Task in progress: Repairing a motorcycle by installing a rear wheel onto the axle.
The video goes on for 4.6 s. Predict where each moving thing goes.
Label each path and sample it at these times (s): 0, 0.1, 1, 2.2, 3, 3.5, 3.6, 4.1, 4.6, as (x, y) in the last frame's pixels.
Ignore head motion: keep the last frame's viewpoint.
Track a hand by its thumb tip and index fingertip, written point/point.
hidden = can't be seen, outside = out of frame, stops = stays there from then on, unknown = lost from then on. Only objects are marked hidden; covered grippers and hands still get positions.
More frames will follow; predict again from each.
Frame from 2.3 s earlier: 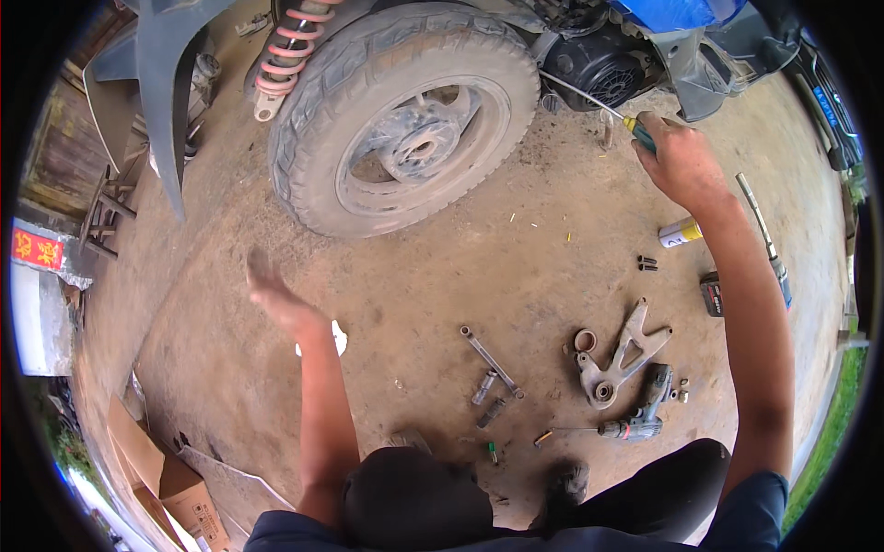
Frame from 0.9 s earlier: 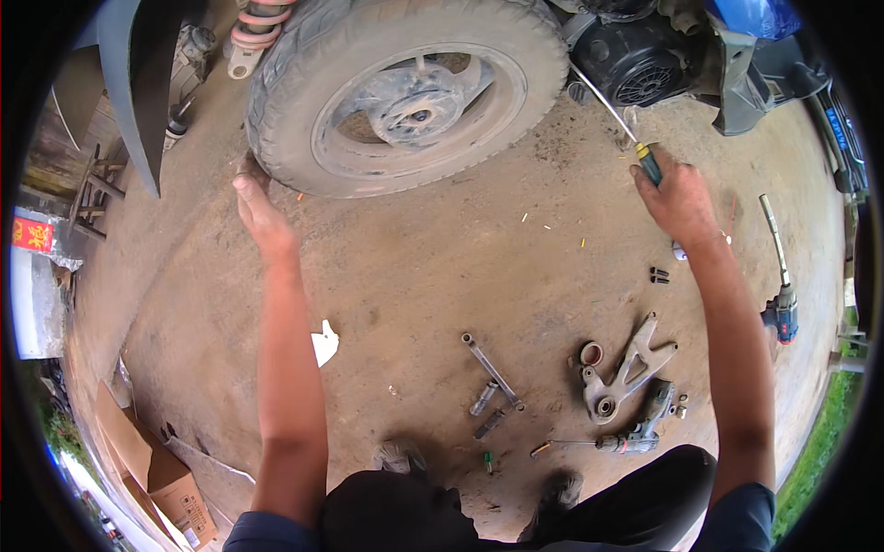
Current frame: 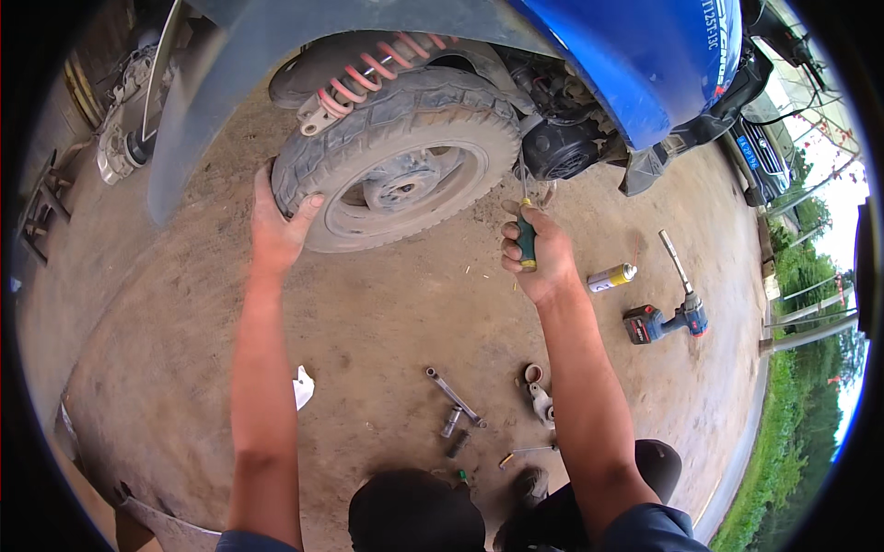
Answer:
dusty scooter wheel with tire: (401, 171) (398, 171) (405, 171) (407, 172) (397, 166) (387, 172) (389, 154) (397, 162) (391, 157)
long screwdriver with green and yellow handle: (525, 207) (529, 205) (508, 206) (545, 219) (509, 183) (515, 185) (523, 168) (462, 143) (475, 171)
left hand: (322, 194)/(275, 160) (324, 196)/(275, 160) (337, 162)/(294, 107) (342, 157)/(297, 109) (327, 165)/(284, 112) (223, 228)/(220, 208) (241, 165)/(252, 159) (242, 165)/(259, 159) (232, 160)/(241, 159)
right hand: (526, 208)/(518, 216) (535, 205)/(526, 211) (494, 196)/(478, 203) (527, 222)/(521, 223) (492, 178)/(486, 175) (516, 178)/(508, 178) (524, 163)/(516, 164) (469, 127)/(460, 129) (451, 166)/(443, 171)

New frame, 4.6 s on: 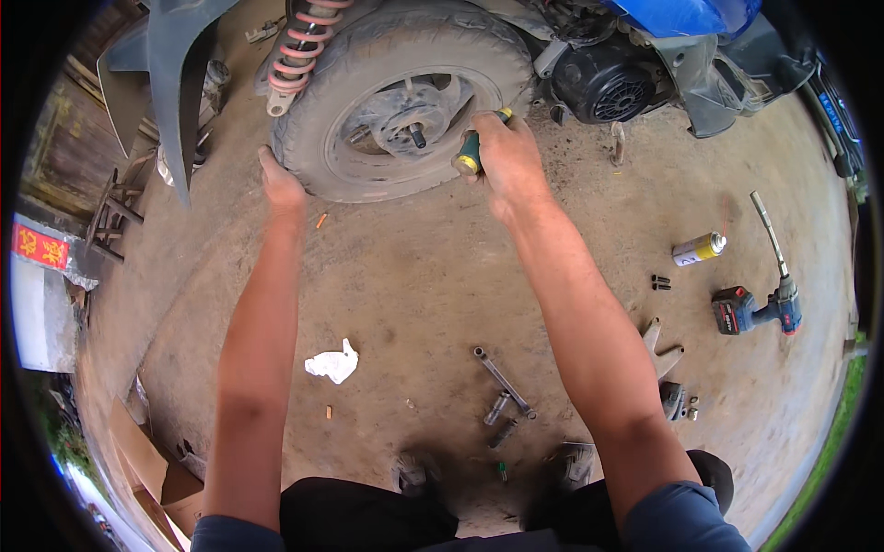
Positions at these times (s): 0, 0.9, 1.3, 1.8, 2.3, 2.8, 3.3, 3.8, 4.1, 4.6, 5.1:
dusty scooter wheel with tire: (405, 116) (410, 117) (383, 129) (396, 123) (408, 110) stops
long screwdriver with green and yellow handle: (500, 119) (549, 346) (541, 357) stops
left hand: (262, 146)/(280, 142) (291, 141)/(310, 133) (293, 136)/(281, 135) (322, 142)/(264, 127) (333, 126)/(271, 102) (340, 133)/(279, 97) (330, 169)/(286, 148) (329, 176)/(299, 157) (336, 148)/(277, 125) (336, 147)/(279, 127) (331, 150)/(286, 133)
right hand: (475, 116)/(471, 123) (558, 364)/(572, 353) (519, 211)/(538, 220) (467, 132)/(484, 139) (489, 121)/(505, 126) (488, 127)/(513, 127) (485, 118)/(515, 132) (481, 105)/(506, 105) (488, 103)/(513, 108) (493, 101)/(522, 99) (481, 117)/(517, 114)

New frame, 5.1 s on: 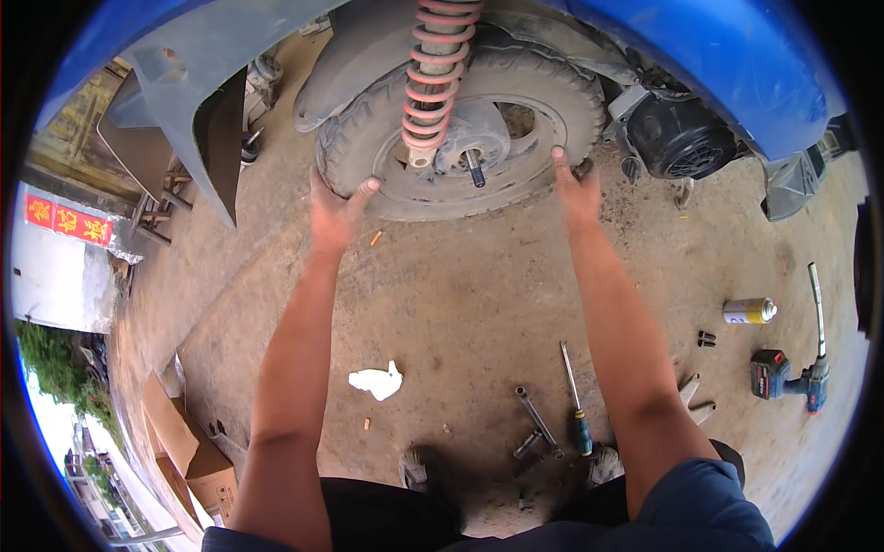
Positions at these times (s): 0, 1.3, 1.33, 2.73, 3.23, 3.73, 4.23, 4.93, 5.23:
dusty scooter wheel with tire: (464, 138) (477, 127) (478, 125) (474, 135) (458, 145) (474, 208) (473, 204) stops
left hand: (380, 182)/(331, 156) (408, 142)/(333, 96) (405, 145)/(331, 101) (420, 130)/(347, 82) (400, 148)/(336, 104) (405, 253)/(347, 176) (386, 275)/(340, 256) (382, 280)/(338, 251) (385, 255)/(307, 243)
right hand: (543, 149)/(580, 143) (558, 166)/(559, 182) (561, 163)/(563, 179) (484, 142)/(489, 162) (479, 150)/(490, 180) (499, 212)/(507, 242) (578, 177)/(605, 185) (574, 167)/(592, 179) (566, 183)/(573, 207)

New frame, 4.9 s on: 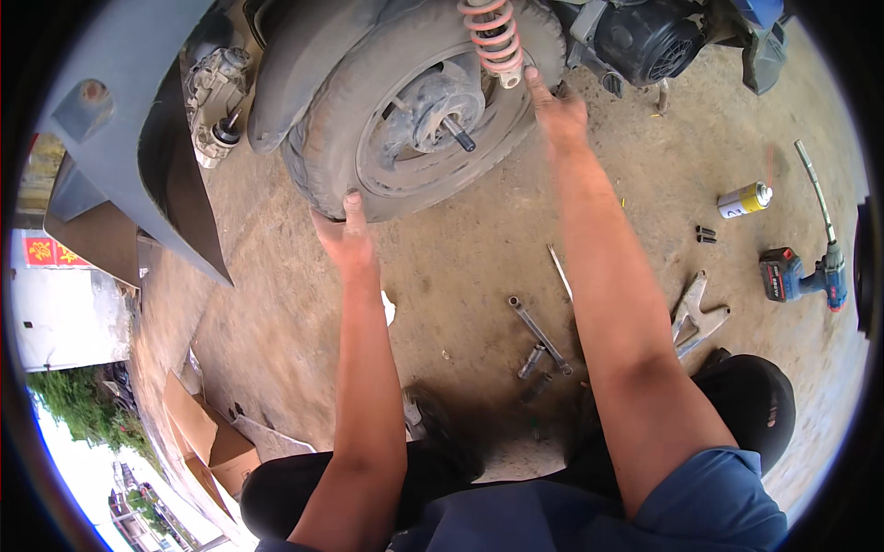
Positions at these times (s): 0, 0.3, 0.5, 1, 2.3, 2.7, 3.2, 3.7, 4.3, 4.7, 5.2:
left hand: (354, 189)/(317, 182) (352, 161)/(285, 174) (358, 143)/(276, 147) (383, 105)/(291, 77) (374, 113)/(283, 103) (378, 182)/(320, 172) (372, 169)/(309, 151) (379, 177)/(315, 163) (371, 154)/(299, 133) (320, 166)/(294, 147) (292, 173)/(314, 151)
right hand: (525, 68)/(552, 84) (524, 88)/(541, 117) (521, 99)/(538, 127) (514, 110)/(518, 146) (497, 83)/(477, 98) (495, 79)/(472, 89) (479, 102)/(456, 108) (487, 96)/(463, 98) (480, 102)/(451, 114) (495, 84)/(501, 96) (490, 50)/(476, 55)

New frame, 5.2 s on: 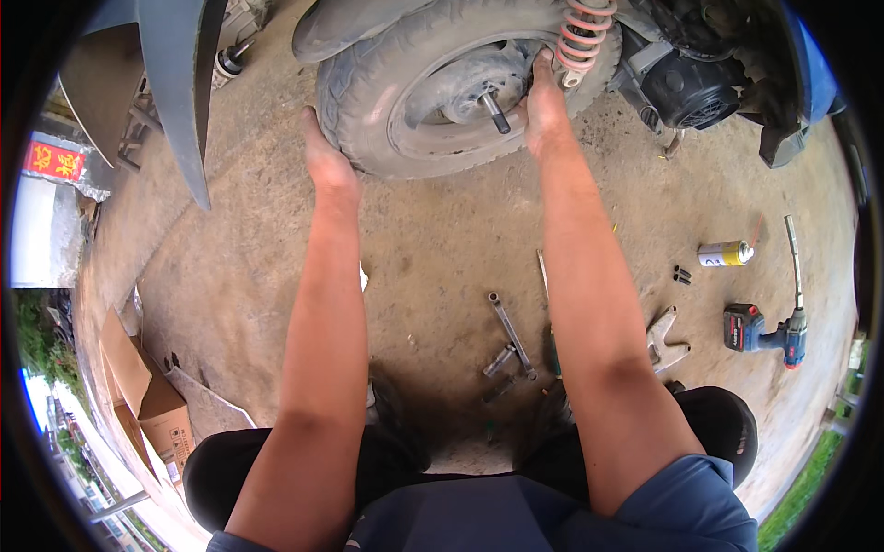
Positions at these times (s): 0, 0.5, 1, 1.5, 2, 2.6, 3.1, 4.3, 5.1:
left hand: (305, 110)/(331, 96) (312, 109)/(325, 89) (311, 121)/(328, 98) (308, 117)/(328, 93) (316, 105)/(333, 86) (295, 87)/(324, 79) (326, 128)/(331, 113) (302, 40)/(317, 43) (284, 62)/(309, 57)
right hand: (545, 52)/(523, 53) (538, 71)/(524, 71) (524, 76)/(518, 78) (516, 72)/(511, 78) (522, 73)/(520, 80) (522, 106)/(567, 119) (542, 88)/(595, 98) (505, 116)/(527, 126) (507, 106)/(537, 114)

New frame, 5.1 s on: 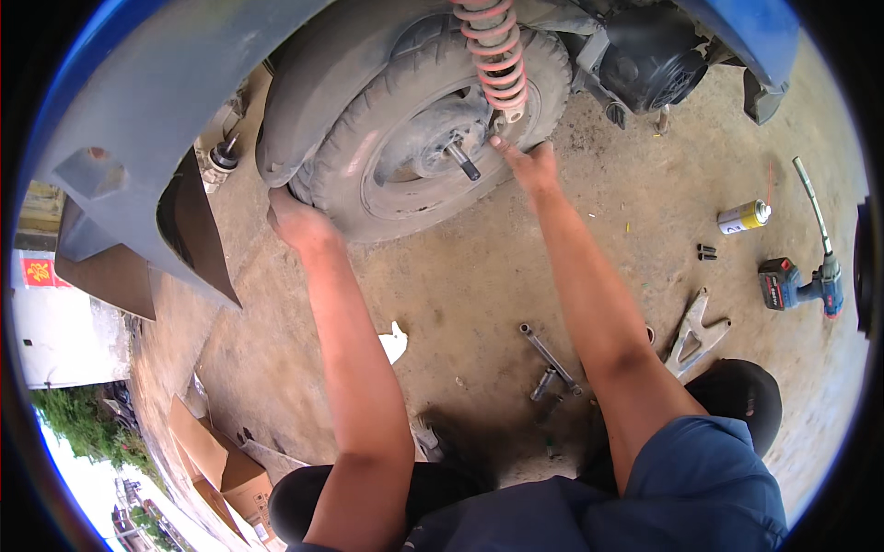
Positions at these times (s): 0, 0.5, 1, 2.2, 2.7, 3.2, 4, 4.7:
dusty scooter wheel with tire: (431, 138) (436, 139) (432, 135) (428, 126) (426, 125) (424, 123) stops
left hand: (269, 181)/(292, 163) (273, 177)/(294, 159) (272, 168)/(292, 150) (265, 153)/(280, 140) (261, 155)/(281, 150) (260, 150)/(278, 145) stops

